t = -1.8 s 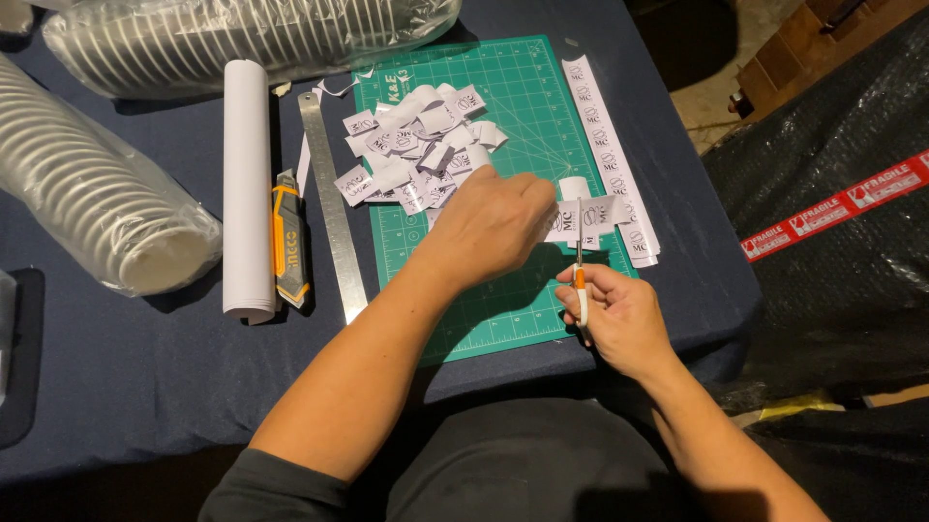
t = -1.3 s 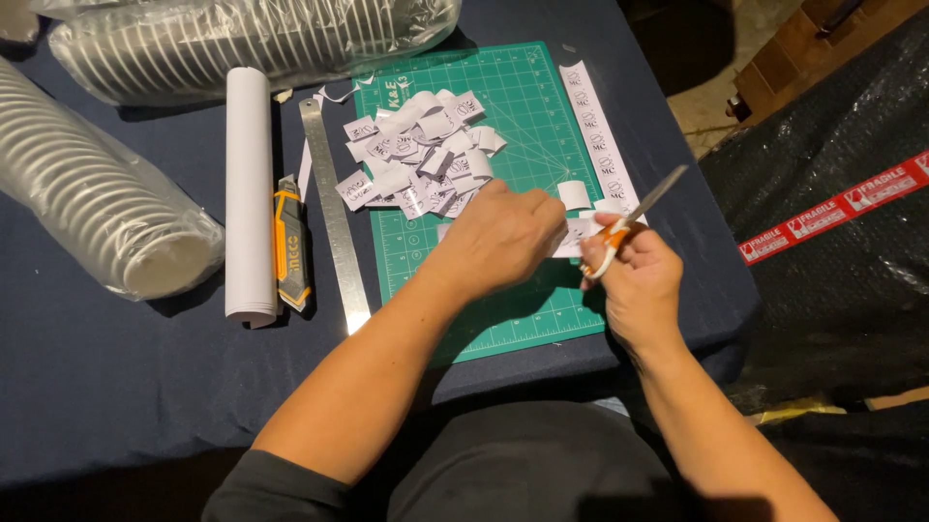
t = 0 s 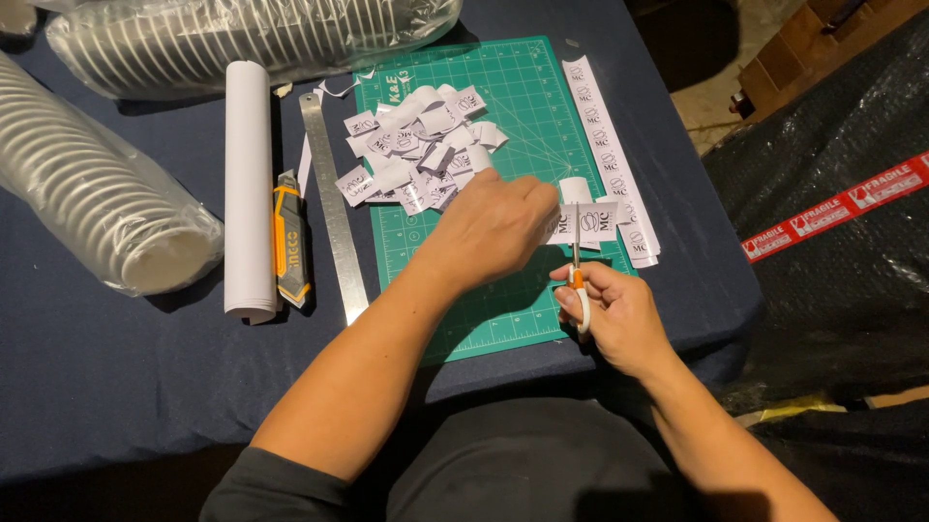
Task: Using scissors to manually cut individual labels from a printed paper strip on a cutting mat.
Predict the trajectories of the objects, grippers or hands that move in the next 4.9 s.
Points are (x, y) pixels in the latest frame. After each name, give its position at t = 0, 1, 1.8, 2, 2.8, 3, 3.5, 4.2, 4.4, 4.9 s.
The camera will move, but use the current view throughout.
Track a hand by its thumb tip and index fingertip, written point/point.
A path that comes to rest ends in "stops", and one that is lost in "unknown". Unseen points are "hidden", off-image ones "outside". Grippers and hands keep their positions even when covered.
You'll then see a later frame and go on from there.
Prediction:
orange and white scissors: (576, 271) (576, 271) (633, 229) (648, 221) (580, 272) (578, 271) (578, 271) (577, 272) (577, 272) (629, 224)
left hand: (551, 209)/(544, 212) (549, 205)/(542, 214) (560, 219)/(550, 217) (549, 209)/(540, 209) (551, 209)/(546, 216) (551, 208)/(544, 218) (548, 209)/(543, 217) (546, 207)/(540, 218) (546, 208)/(540, 219) (567, 225)/(559, 224)
right hand: (557, 291)/(553, 280) (555, 290)/(555, 281) (594, 233)/(611, 214) (612, 226)/(620, 213) (560, 290)/(554, 280) (559, 291)/(553, 279) (561, 290)/(555, 279) (557, 291)/(556, 280) (556, 291)/(557, 284) (593, 234)/(606, 212)

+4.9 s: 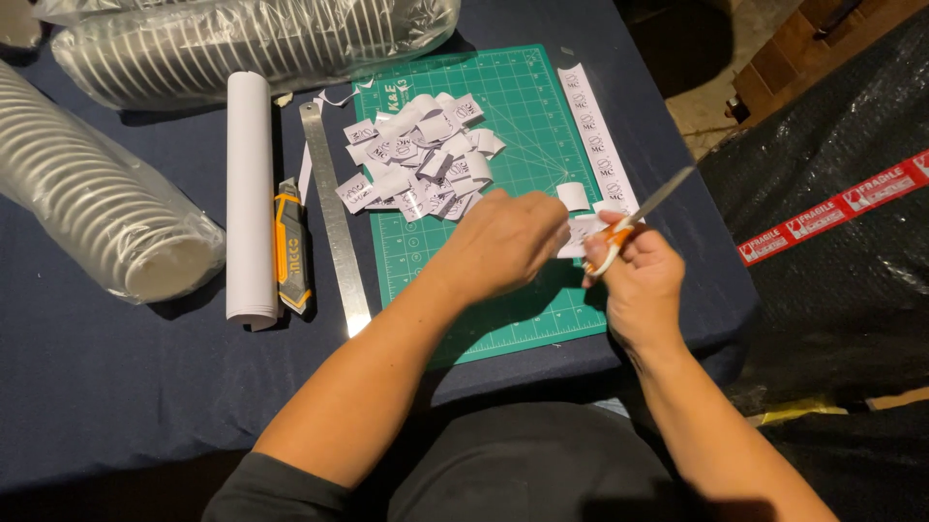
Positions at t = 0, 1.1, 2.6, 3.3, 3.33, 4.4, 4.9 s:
orange and white scissors: (626, 228) (578, 271) (577, 272) (573, 272) (573, 272) (711, 235) (704, 239)
small bunch of cut labels: (585, 222) (585, 222) (585, 222) (585, 222) (585, 222) (606, 230) (512, 179)
left hand: (564, 229)/(556, 228) (558, 214)/(558, 212) (560, 216)/(559, 214) (560, 219)/(560, 219) (561, 219)/(561, 219) (599, 250)/(600, 207) (583, 224)/(578, 221)
right hand: (589, 238)/(603, 216) (559, 289)/(553, 273) (555, 290)/(553, 276) (551, 290)/(552, 274) (552, 290)/(552, 275) (684, 233)/(681, 229) (676, 241)/(675, 233)

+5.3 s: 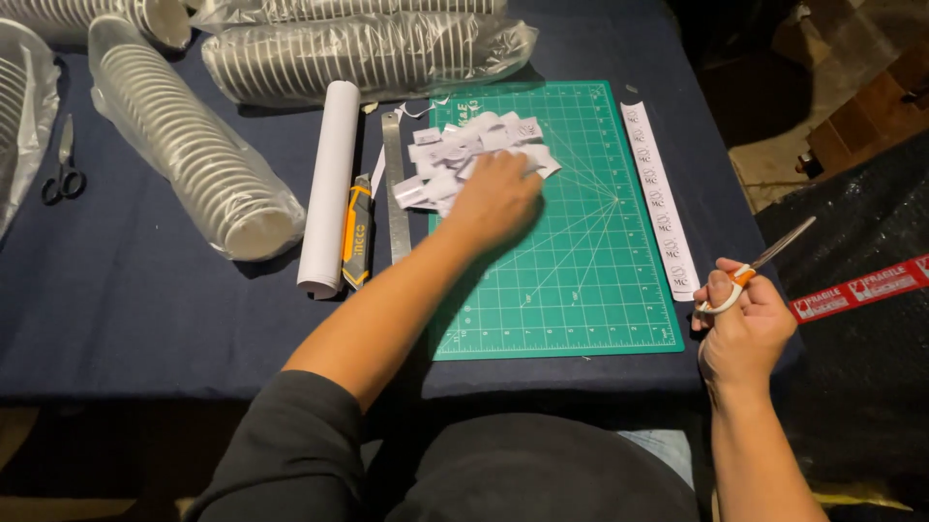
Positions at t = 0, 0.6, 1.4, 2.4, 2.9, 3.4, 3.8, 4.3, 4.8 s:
orange and white scissors: (746, 273) (787, 281) (787, 283) (754, 281) outside (773, 264) (629, 289) (612, 291) (613, 277)
long printed label strip: (659, 197) (660, 198) (638, 197) (628, 206) (764, 183) (590, 213) (522, 215) (500, 209) (507, 224)
stack of printed label strips: (662, 203) (663, 202) (640, 202) (623, 211) (650, 246) (643, 236) stops
left hand: (531, 190)/(523, 194) (666, 259)/(653, 261) (680, 297)/(673, 245) (657, 252)/(643, 209) (677, 215)/(692, 156) (616, 218)/(622, 220) (561, 206)/(563, 204) (558, 184)/(548, 191) (581, 207)/(567, 215)
right hand: (717, 270)/(718, 267) (758, 272)/(760, 268) (758, 271)/(766, 264) (718, 289)/(741, 270) (900, 283)/outside (724, 261)/(750, 242) (600, 304)/(603, 297) (593, 312)/(587, 288) (592, 294)/(592, 271)

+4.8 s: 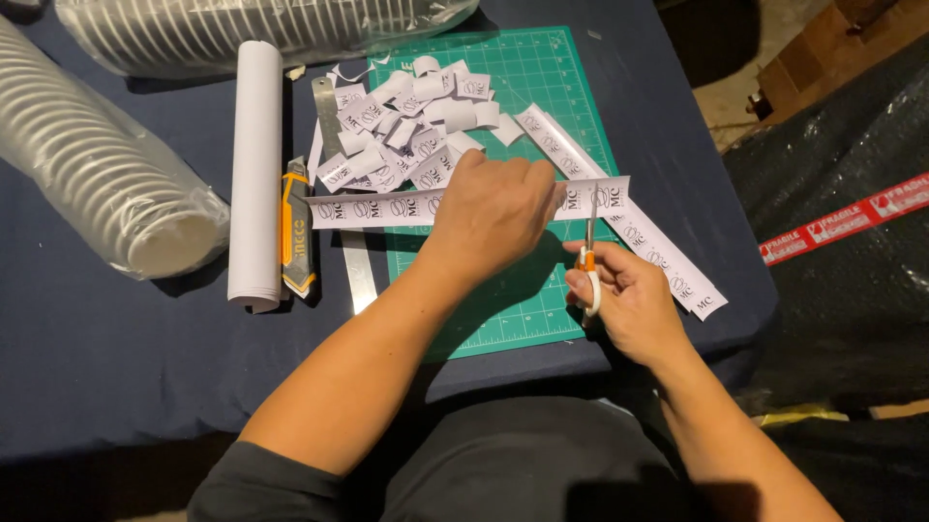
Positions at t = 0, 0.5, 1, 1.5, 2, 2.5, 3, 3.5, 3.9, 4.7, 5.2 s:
orange and white scissors: (589, 254) (586, 256) (585, 258) (584, 258) (585, 258) (584, 259) (605, 248) (652, 223) (607, 267) (584, 267) (586, 267)
long printed label strip: (470, 206) (486, 205) (486, 207) (487, 206) (488, 207) (480, 208) (464, 211) (490, 222) (484, 208) (488, 218) (490, 217)
left hand: (553, 182)/(536, 192) (556, 182)/(538, 195) (555, 179)/(535, 198) (552, 176)/(535, 197) (554, 182)/(536, 200) (553, 181)/(536, 202) (556, 187)/(537, 201) (554, 203)/(546, 206) (542, 182)/(534, 194) (556, 198)/(545, 207) (559, 197)/(549, 208)
right hand: (568, 275)/(566, 248) (564, 274)/(564, 252) (563, 277)/(562, 253) (561, 275)/(564, 253) (564, 277)/(567, 251) (563, 275)/(565, 253) (578, 261)/(579, 248) (615, 226)/(635, 206) (590, 282)/(584, 273) (566, 286)/(559, 272) (566, 286)/(560, 273)

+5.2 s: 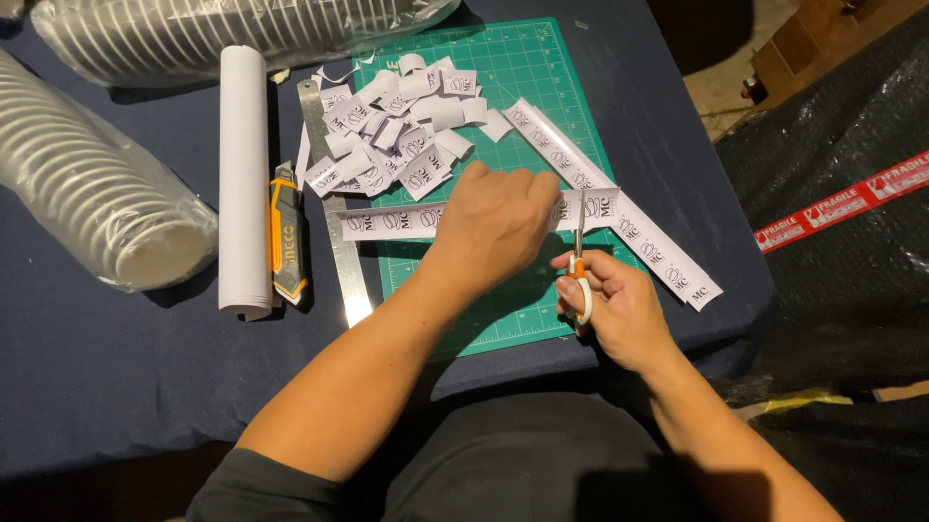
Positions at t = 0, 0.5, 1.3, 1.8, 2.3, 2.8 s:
orange and white scissors: (579, 262) (577, 263) (575, 264) (588, 257) (658, 209) (581, 267)
long printed label strip: (479, 216) (479, 218) (477, 219) (463, 222) (503, 215) (495, 211)
right hand: (559, 282)/(554, 269) (556, 284)/(552, 268) (555, 283)/(553, 271) (564, 275)/(563, 261) (623, 212)/(637, 193) (561, 287)/(557, 273)

